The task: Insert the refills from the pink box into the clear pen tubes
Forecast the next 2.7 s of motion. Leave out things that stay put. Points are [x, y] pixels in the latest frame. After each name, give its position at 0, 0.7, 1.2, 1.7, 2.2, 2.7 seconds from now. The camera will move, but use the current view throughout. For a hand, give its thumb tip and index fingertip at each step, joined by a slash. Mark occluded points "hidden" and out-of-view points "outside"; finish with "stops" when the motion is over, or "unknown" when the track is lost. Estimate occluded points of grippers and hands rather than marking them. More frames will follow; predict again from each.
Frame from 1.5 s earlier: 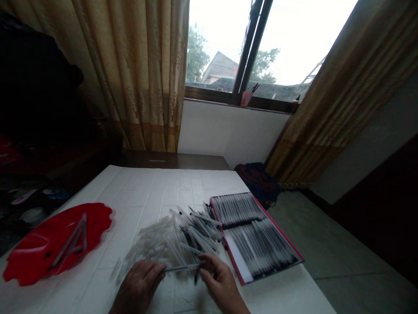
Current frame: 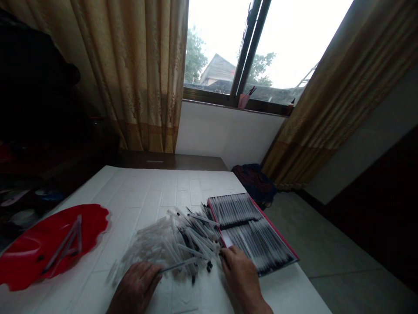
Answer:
clear pen tube: [177, 265] [178, 268] [156, 268] [157, 268] [172, 270] [209, 233]
thin pen refill: hidden hidden [222, 236] [210, 240] hidden hidden
left hand: [159, 278]/[162, 269] [160, 279]/[164, 270] [150, 270]/[154, 259] [152, 272]/[156, 261] [160, 279]/[163, 272] [153, 269]/[155, 264]
right hand: [225, 257]/[218, 255] [199, 261]/[195, 269] [227, 234]/[226, 236] [215, 243]/[214, 243] [186, 256]/[179, 264] [221, 231]/[219, 232]

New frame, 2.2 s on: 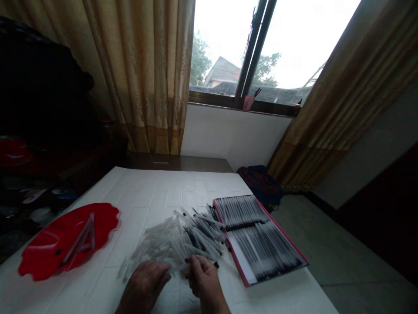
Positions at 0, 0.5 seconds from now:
clear pen tube: [179, 268] [215, 233]
left hand: [168, 276]/[170, 270] [161, 266]/[162, 261]
right hand: [193, 254]/[186, 263] [227, 231]/[225, 232]

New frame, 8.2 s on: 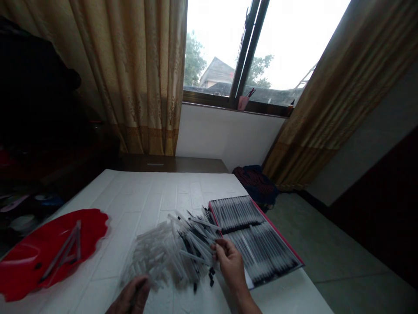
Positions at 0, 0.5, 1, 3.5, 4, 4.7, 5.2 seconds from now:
clear pen tube: hidden [188, 268] [225, 234] hidden hidden hidden hidden
clear pen tube: hidden hidden hidden [257, 246] [172, 275] [177, 269] [177, 270]
right hand: [215, 243]/[216, 242] [204, 252]/[196, 258] [234, 232]/[228, 236] [252, 245]/[249, 246] [186, 280]/[184, 282] [199, 260]/[198, 277] [199, 266]/[196, 267]

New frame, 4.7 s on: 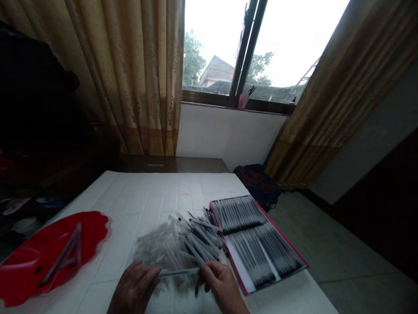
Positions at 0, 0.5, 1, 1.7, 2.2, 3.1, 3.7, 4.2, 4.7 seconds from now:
clear pen tube: [178, 272] [178, 273] [178, 274] [179, 273] [179, 272] [178, 271] [177, 270] [178, 272] [155, 274]
small black pen cap: hidden hidden hidden [201, 267] [202, 266] [207, 258] [216, 254] hidden hidden
left hand: [155, 282]/[160, 272] [157, 285]/[160, 276] [157, 286]/[161, 276] [157, 285]/[161, 276] [157, 286]/[161, 277] [157, 286]/[160, 277] [155, 286]/[159, 275] [157, 286]/[160, 276] [149, 279]/[152, 267]
right hand: [200, 263]/[199, 280] [200, 269]/[197, 269] [200, 263]/[198, 278] [200, 261]/[199, 279] [200, 265]/[197, 262] [208, 262]/[203, 259] [219, 260]/[213, 250] [200, 262]/[197, 272] [231, 240]/[228, 242]

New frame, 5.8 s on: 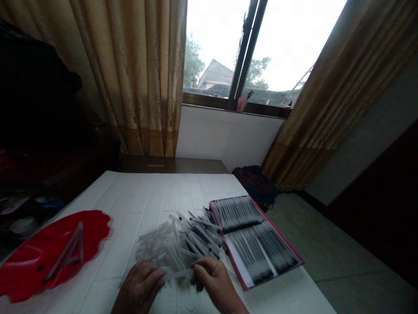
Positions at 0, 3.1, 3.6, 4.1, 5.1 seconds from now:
clear pen with black cap: hidden hidden hidden [270, 246] [190, 270]
right hand: [191, 265]/[191, 274] [267, 238]/[278, 239] [261, 251]/[262, 243] [267, 245]/[263, 240] [210, 260]/[206, 281]

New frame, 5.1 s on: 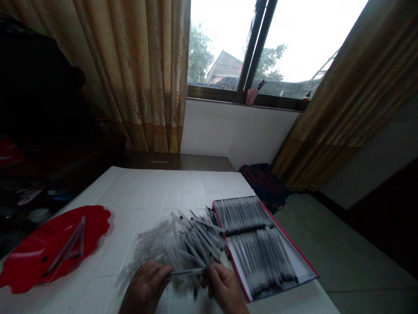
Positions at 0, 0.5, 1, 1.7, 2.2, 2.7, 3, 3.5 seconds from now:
left hand: [167, 280]/[172, 271] [169, 282]/[173, 276] [169, 282]/[174, 277] stops
right hand: [208, 264]/[203, 285] [207, 273]/[202, 272] [208, 269]/[204, 277] [209, 269]/[203, 270] [207, 275]/[204, 273] [207, 271]/[204, 278] [207, 276]/[204, 274] [208, 271]/[204, 278]

